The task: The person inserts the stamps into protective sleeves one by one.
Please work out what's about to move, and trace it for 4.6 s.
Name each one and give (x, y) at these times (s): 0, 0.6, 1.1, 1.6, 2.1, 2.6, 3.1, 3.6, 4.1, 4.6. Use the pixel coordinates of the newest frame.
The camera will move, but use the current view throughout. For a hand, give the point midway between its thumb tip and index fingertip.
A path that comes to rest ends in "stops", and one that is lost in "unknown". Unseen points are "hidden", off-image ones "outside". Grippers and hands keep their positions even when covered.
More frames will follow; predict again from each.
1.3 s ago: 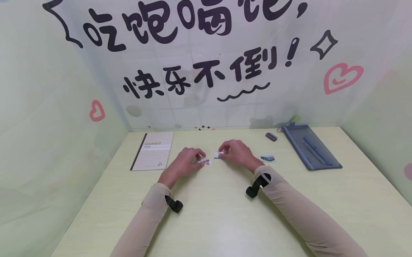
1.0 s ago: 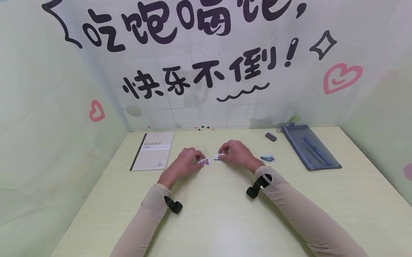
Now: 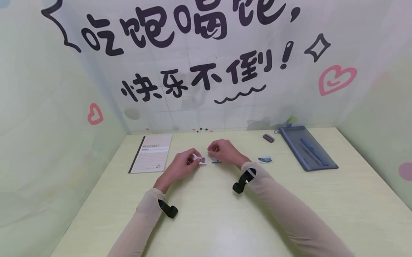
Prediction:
white stamp with purple-brown figure: (200, 160) (200, 160) (201, 160) (204, 160) (220, 171) (225, 175) (226, 175) (226, 175) (227, 177) (228, 178)
clear protective sleeve: hidden (202, 152) (203, 149) (210, 147) (225, 158) (238, 174) (238, 176) stops
left hand: (201, 160) (201, 161) (201, 160) (205, 161) (220, 172) (226, 176) (226, 176) (226, 177) stops
right hand: (209, 152) (205, 154) (208, 149) (213, 146) (231, 159) (245, 178) (245, 178) (246, 177) (243, 179) (243, 179)

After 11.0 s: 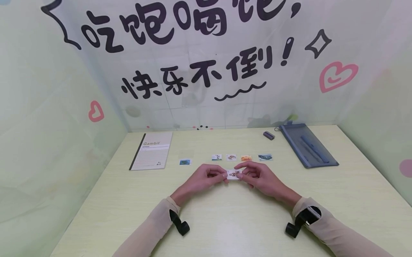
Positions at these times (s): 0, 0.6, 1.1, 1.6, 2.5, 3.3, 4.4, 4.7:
white stamp with purple-brown figure: (234, 174) (234, 175) (235, 175) (235, 176) (223, 169) (202, 155) stops
clear protective sleeve: (234, 174) (234, 175) (235, 175) (235, 176) (223, 169) (202, 155) stops
left hand: (229, 178) (229, 177) (229, 177) (229, 177) (218, 173) (187, 165) (185, 162) (184, 162)
right hand: (238, 174) (237, 174) (237, 175) (237, 175) (224, 168) (203, 154) stops

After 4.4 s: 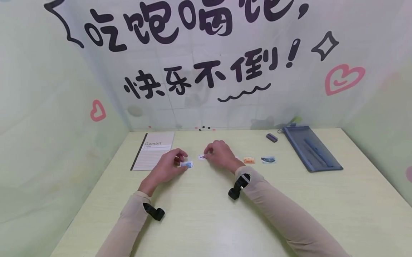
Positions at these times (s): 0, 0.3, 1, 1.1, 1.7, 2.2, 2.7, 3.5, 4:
blue stamp: (187, 164) (185, 162) (184, 159) (184, 159) (187, 160) (202, 165) (220, 174) (226, 176) (225, 174)
clear protective sleeve: hidden hidden (189, 152) (189, 152) (195, 150) (214, 159) (236, 173) (240, 179) (239, 179)
left hand: (187, 163) (187, 164) (188, 161) (188, 161) (191, 162) (206, 167) (223, 176) (229, 180) (227, 178)
right hand: (205, 156) (203, 154) (191, 154) (191, 155) (199, 149) (220, 157) (243, 172) (246, 180) (246, 182)

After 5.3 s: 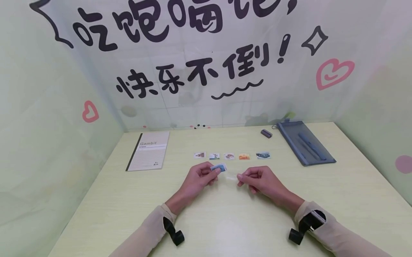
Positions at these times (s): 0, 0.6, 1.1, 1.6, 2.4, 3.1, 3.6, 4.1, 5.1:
blue stamp: (219, 168) (218, 168) (219, 168) (218, 168) (219, 169) (220, 171) (221, 172) (222, 174) (224, 177)
left hand: (220, 173) (220, 173) (220, 172) (220, 173) (221, 175) (221, 176) (223, 178) (224, 179) (226, 182)

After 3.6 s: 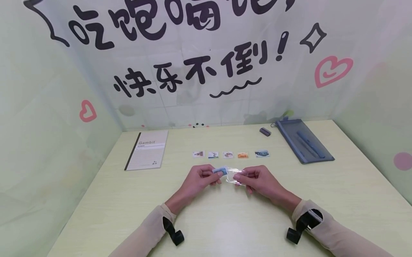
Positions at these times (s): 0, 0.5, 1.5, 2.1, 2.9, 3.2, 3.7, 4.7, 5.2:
blue stamp: (220, 171) (221, 173) (223, 176) (226, 177) (231, 177) (232, 175) (233, 178) (232, 179) (226, 169)
clear protective sleeve: (234, 176) (234, 175) (233, 175) (231, 175) (231, 176) (232, 175) (233, 178) (232, 179) (226, 169)
right hand: (236, 180) (236, 180) (237, 177) (237, 177) (237, 178) (238, 177) (238, 180) (236, 182) (232, 164)

